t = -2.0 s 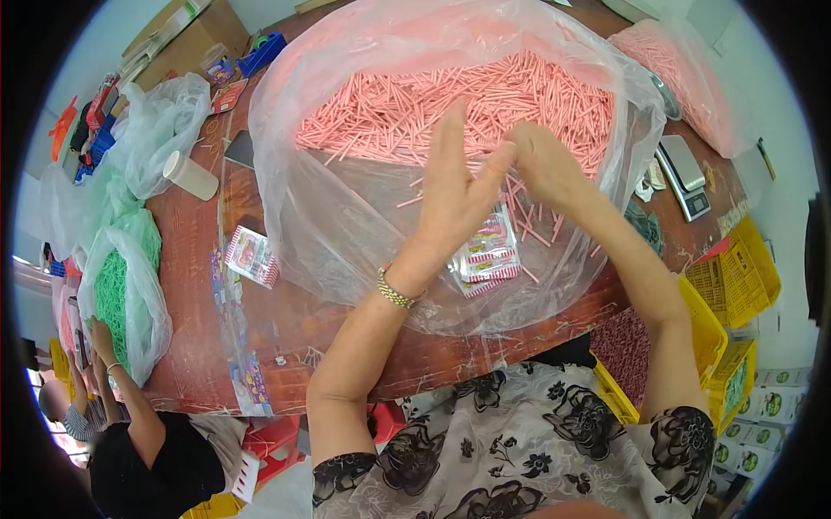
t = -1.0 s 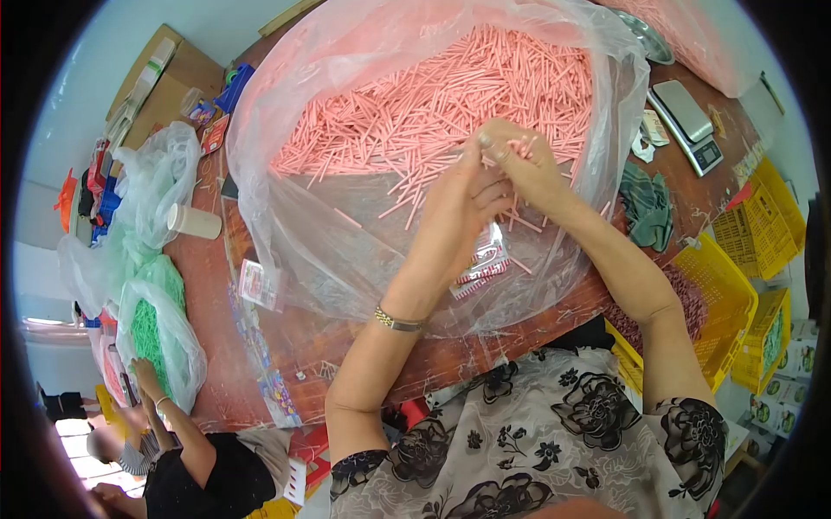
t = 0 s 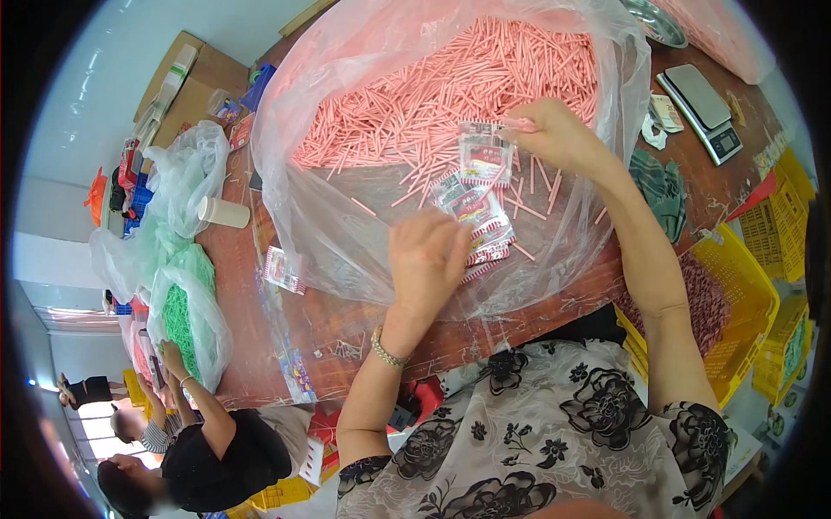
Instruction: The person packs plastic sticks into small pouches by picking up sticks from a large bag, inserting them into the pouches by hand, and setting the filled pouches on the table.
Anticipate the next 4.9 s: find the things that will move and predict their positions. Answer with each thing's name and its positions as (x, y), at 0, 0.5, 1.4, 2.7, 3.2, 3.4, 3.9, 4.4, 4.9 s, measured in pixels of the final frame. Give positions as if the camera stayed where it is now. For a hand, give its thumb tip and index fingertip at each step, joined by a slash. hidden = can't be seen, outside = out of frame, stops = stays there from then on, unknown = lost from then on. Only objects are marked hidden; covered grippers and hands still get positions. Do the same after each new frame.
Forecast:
clear pouch with red striped edges: (484, 153) (459, 166) (481, 176) (660, 195) hidden hidden hidden hidden hidden
bunch of pink plastic sticks: (521, 126) (527, 115) (559, 98) (650, 177) hidden hidden hidden hidden hidden
left hand: (466, 233)/(460, 218) (446, 173)/(456, 179) (471, 191)/(476, 185) (524, 258)/(521, 227) (549, 305)/(554, 293) (549, 302)/(550, 287) (540, 298)/(555, 286) (443, 192)/(430, 169) (442, 194)/(434, 174)
right hand: (506, 136)/(527, 143) (493, 133)/(488, 128) (530, 76)/(502, 111) (672, 182)/(671, 180) (743, 307)/(740, 311) (734, 317)/(732, 318) (722, 304)/(724, 307) (494, 139)/(502, 126) (420, 142)/(438, 133)

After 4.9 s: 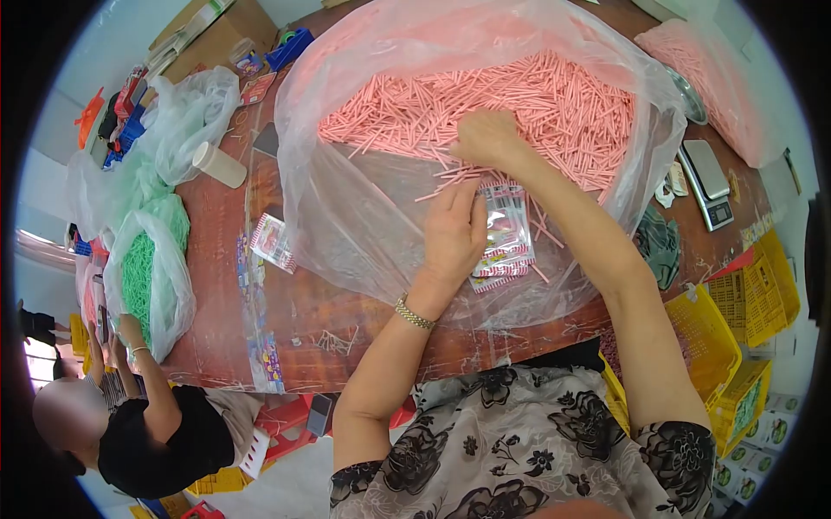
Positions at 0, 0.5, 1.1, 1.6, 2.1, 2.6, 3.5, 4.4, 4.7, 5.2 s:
clear pouch with red striped edges: (503, 222) (503, 222) (503, 222) (503, 222) (503, 222) (503, 222) (503, 222) (501, 210) (524, 191) (507, 213)
bunch of pink plastic sticks: hidden hidden (553, 149) (595, 130) (590, 136) (599, 124) (580, 131) (533, 181) (569, 157) (551, 176)
left hand: (480, 201)/(478, 180) (473, 183)/(463, 157) (580, 152)/(559, 120) (560, 132)/(553, 138) (561, 127)/(565, 144) (548, 167)/(554, 155) (578, 159)/(565, 140) (511, 267)/(505, 239) (510, 214)/(494, 195) (487, 224)/(486, 225)
right hand: (459, 145)/(476, 142) (506, 137)/(508, 121) (545, 153)/(545, 138) (574, 124)/(575, 138) (573, 128)/(573, 134) (587, 113)/(592, 127) (568, 120)/(571, 141) (532, 196)/(542, 193) (552, 175)/(559, 182) (541, 196)/(560, 196)

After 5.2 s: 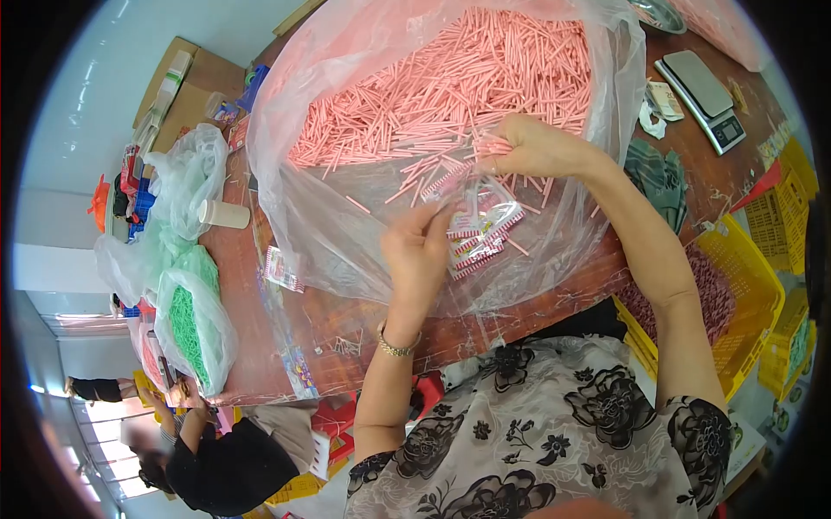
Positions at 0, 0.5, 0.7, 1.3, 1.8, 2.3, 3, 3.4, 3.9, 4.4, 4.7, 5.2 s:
clear pouch with red striped edges: (457, 197) (468, 183) (468, 174) (496, 163) (490, 164) (479, 167) (393, 197) (287, 266) (302, 302) (301, 307) (294, 313) (273, 296)
bunch of pink plastic sticks: (493, 145) (492, 137) (491, 141) (537, 100) (527, 102) (492, 127) (438, 163) (402, 180) (409, 219) (406, 220) (405, 227) (387, 219)
left hand: (443, 212)/(445, 213) (462, 182)/(465, 174) (448, 178)/(460, 178) (471, 189)/(472, 173) (469, 192)/(470, 175) (470, 192)/(473, 180) (456, 191)/(451, 171) (409, 185)/(410, 169) (416, 232)/(416, 214) (409, 234)/(411, 216) (399, 227)/(411, 217) (381, 215)/(397, 208)
right hand: (487, 170)/(510, 163) (476, 168)/(493, 161) (470, 170)/(495, 164) (510, 78)/(475, 111) (497, 88)/(474, 113) (462, 113)/(447, 135) (457, 157)/(459, 154) (403, 158)/(406, 152) (421, 201)/(425, 201) (423, 212)/(419, 211) (421, 218)/(418, 217) (494, 63)/(490, 60)

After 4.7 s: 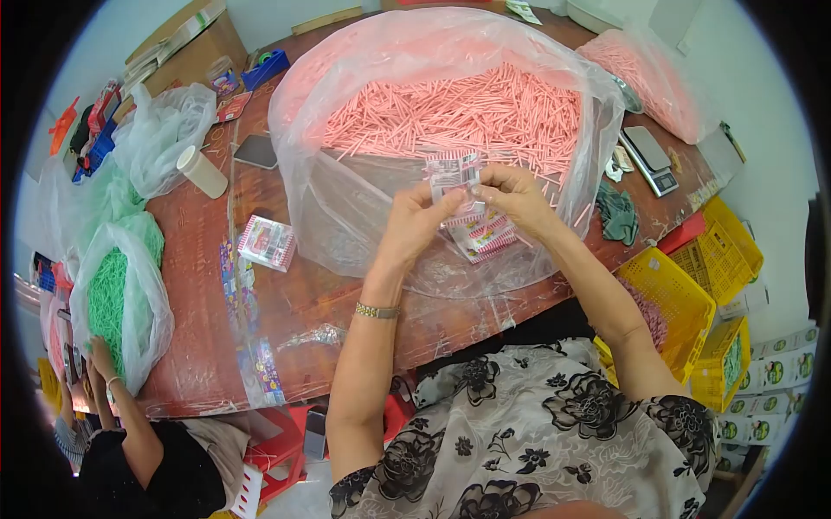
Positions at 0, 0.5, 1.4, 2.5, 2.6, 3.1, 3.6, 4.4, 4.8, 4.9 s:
clear pouch with red striped edges: (456, 186) (438, 176) (446, 176) (459, 186) (459, 184) (433, 169) (449, 179) (453, 180) (448, 174) (444, 168)
bunch of pink plastic sticks: (458, 196) (441, 188) (445, 186) (458, 194) (458, 194) (435, 178) (448, 187) (453, 189) (448, 183) (445, 178)
a few pink plastic sticks: hidden hidden (474, 110) (455, 143) (455, 145) hidden hidden hidden hidden hidden
single pink plastic stick: hidden hidden hidden hidden hidden hidden (486, 121) (464, 140) hidden hidden
left hand: (460, 192)/(465, 189) (440, 181)/(450, 181) (448, 188)/(451, 184) (459, 195)/(465, 188) (457, 193)/(463, 186) (436, 181)/(441, 171) (448, 192)/(453, 186) (455, 195)/(459, 185) (449, 188)/(453, 178) (442, 185)/(448, 173)
right hand: (476, 190)/(468, 191) (511, 108)/(506, 106) (460, 104)/(462, 116) (448, 127)/(440, 149) (453, 121)/(439, 143) (505, 96)/(502, 108) (480, 110)/(476, 113) (461, 121)/(464, 132) (452, 139)/(450, 137) (457, 142)/(454, 144)

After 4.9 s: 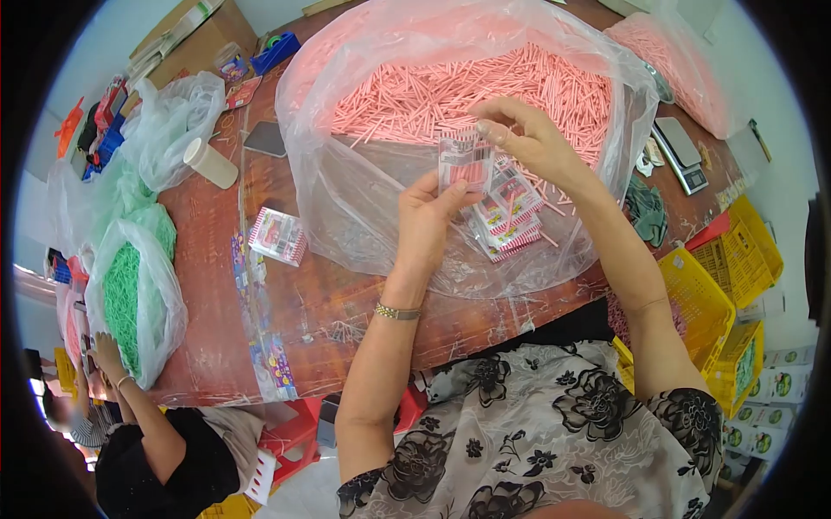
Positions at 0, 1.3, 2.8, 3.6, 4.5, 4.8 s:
clear pouch with red striped edges: (464, 161) (717, 287) hidden hidden hidden hidden
bunch of pink plastic sticks: (465, 173) (715, 290) hidden hidden hidden hidden
left hand: (462, 179)/(469, 166) (487, 170)/(481, 169) (471, 158)/(464, 145) (471, 165)/(469, 159) (562, 115)/(537, 97) (578, 133)/(558, 94)
right hand: (478, 133)/(475, 134) (720, 283)/(721, 283) (687, 201)/(685, 205) (503, 95)/(491, 83) (533, 137)/(533, 125) (553, 127)/(556, 125)

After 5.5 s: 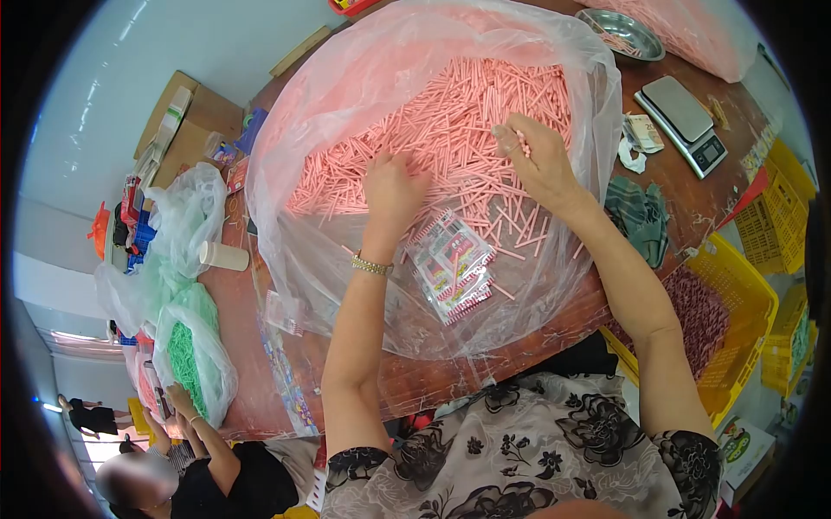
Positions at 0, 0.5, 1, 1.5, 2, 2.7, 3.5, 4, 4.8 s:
clear pouch with red striped edges: (449, 254) (449, 254) (449, 254) (449, 254) (449, 254) (443, 248) (413, 245) (429, 262) (427, 248)
bunch of pink plastic sticks: (518, 140) (500, 153) (515, 139) (497, 147) (507, 162) (472, 212) (461, 240) (442, 215) (449, 182)
left hand: (418, 168)/(411, 160) (411, 164)/(400, 166) (507, 157)/(496, 141) (519, 155)/(501, 113) (455, 152)/(505, 154) (454, 288)/(441, 276) (405, 247)/(406, 241) (418, 263)/(426, 260) (411, 261)/(413, 249)
right hand: (493, 136)/(513, 144) (481, 149)/(496, 158) (494, 135)/(497, 156) (485, 149)/(480, 143) (474, 161)/(480, 161) (466, 234)/(479, 225) (436, 252)/(438, 254) (422, 237)/(430, 234) (414, 150)/(384, 179)

